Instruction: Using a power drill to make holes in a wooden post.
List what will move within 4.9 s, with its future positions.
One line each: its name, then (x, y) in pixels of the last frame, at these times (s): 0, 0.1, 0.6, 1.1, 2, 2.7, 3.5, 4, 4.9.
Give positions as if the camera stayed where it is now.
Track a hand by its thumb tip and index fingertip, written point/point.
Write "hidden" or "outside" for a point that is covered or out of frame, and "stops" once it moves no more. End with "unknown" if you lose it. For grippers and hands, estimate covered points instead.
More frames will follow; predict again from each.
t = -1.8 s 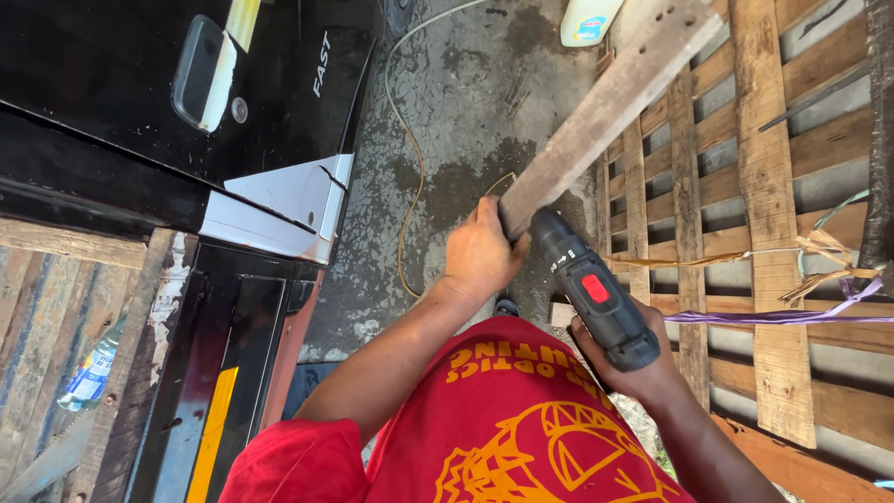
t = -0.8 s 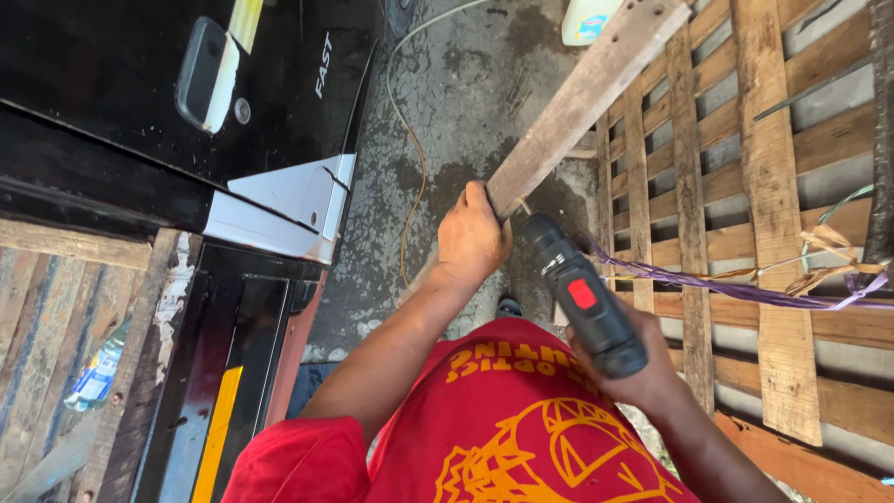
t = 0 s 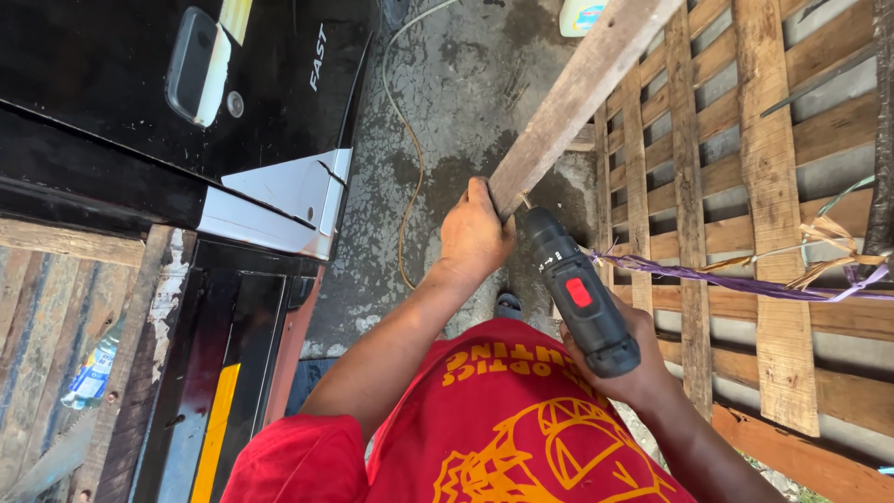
weathered wooden post: (511, 184) (510, 183) (513, 183) (488, 175) (484, 181) (495, 184) (493, 195) (447, 160) (431, 210)
black and red cordless drill: (577, 293) (583, 294) (579, 271) (585, 277) (547, 267) (554, 270) (567, 275) (580, 294) (635, 244)
left hand: (508, 218)/(484, 185) (507, 218)/(483, 182) (512, 217)/(485, 182) (490, 208)/(464, 176) (487, 215)/(459, 188) (483, 222)/(463, 185) (489, 231)/(465, 198) (458, 190)/(434, 174) (474, 239)/(446, 204)
right hand: (566, 334)/(573, 304) (568, 335)/(574, 306) (560, 313)/(564, 299) (563, 317)/(567, 302) (536, 310)/(542, 290) (541, 313)/(549, 291) (554, 320)/(559, 302) (566, 335)/(569, 315) (614, 286)/(618, 271)

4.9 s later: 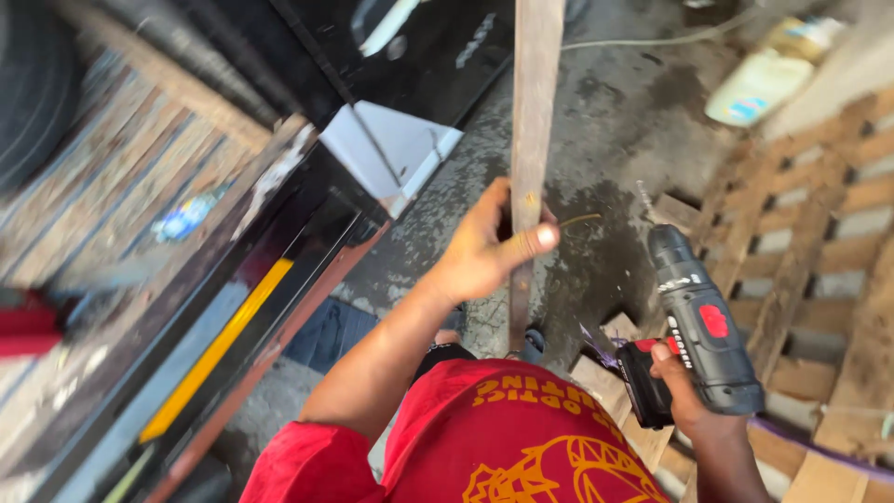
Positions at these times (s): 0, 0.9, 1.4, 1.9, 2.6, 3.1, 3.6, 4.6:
weathered wooden post: (527, 196) (273, 407) (111, 477) (146, 368) (255, 244) (369, 192) (430, 184) (437, 211)
black and red cordless drill: (701, 324) (527, 356) (426, 350) (512, 240) (587, 368) (455, 441) (458, 413) (474, 426)
left hand: (554, 236)/(540, 199) (313, 429)/(302, 374) (138, 498)/(132, 447) (158, 396)/(164, 343) (304, 243)/(306, 242) (382, 189)/(394, 165) (390, 176)/(409, 146) (391, 208)/(407, 175)
right hand: (660, 355)/(671, 342) (507, 387)/(509, 384) (408, 368)/(413, 360) (512, 282)/(516, 278) (553, 388)/(556, 350) (425, 441)/(435, 426) (426, 406)/(440, 397) (452, 432)/(489, 412)

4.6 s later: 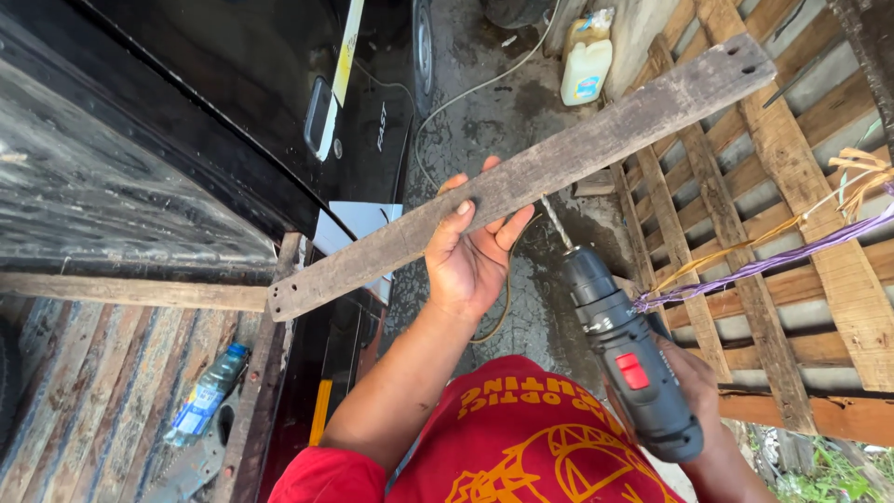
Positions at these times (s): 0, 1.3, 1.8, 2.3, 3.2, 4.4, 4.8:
weathered wooden post: (503, 190) (517, 216) (563, 230) (553, 245) (539, 258) (549, 197) (490, 183)
black and red cordless drill: (626, 356) (653, 353) (662, 355) (660, 399) (641, 353) (682, 413) (678, 414)
left hand: (467, 209)/(463, 180) (558, 283)/(525, 217) (585, 240)/(565, 211) (556, 273)/(551, 246) (546, 282)/(522, 260) (554, 234)/(542, 213) (516, 183)/(504, 179)
right hand: (611, 376)/(630, 335) (622, 383)/(619, 355) (624, 391)/(624, 362) (633, 421)/(637, 395) (610, 389)/(612, 362) (660, 430)/(669, 400) (649, 446)/(648, 417)

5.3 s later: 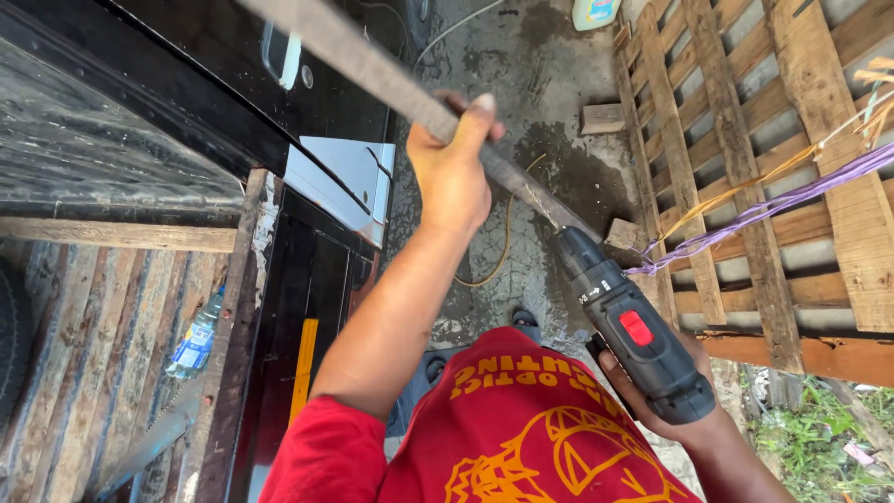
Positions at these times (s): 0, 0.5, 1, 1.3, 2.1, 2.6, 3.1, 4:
weathered wooden post: (440, 123) (421, 153) (419, 169) (400, 167) (377, 175) (370, 173) (389, 156) (413, 110)
black and red cordless drill: (630, 324) (625, 331) (600, 299) (588, 288) (553, 302) (562, 288) (530, 296) (662, 333)
left hand: (483, 103)/(466, 103) (406, 117)/(396, 123) (456, 152)/(427, 146) (444, 147)/(411, 142) (413, 150)/(380, 145) (404, 151)/(377, 149) (422, 139)/(403, 135) (442, 110)/(420, 99)
right hand: (604, 359)/(606, 333) (602, 366)/(605, 339) (580, 339)/(585, 309) (566, 329)/(572, 306) (545, 345)/(546, 304) (546, 325)/(550, 288) (549, 336)/(551, 283) (633, 374)/(632, 347)

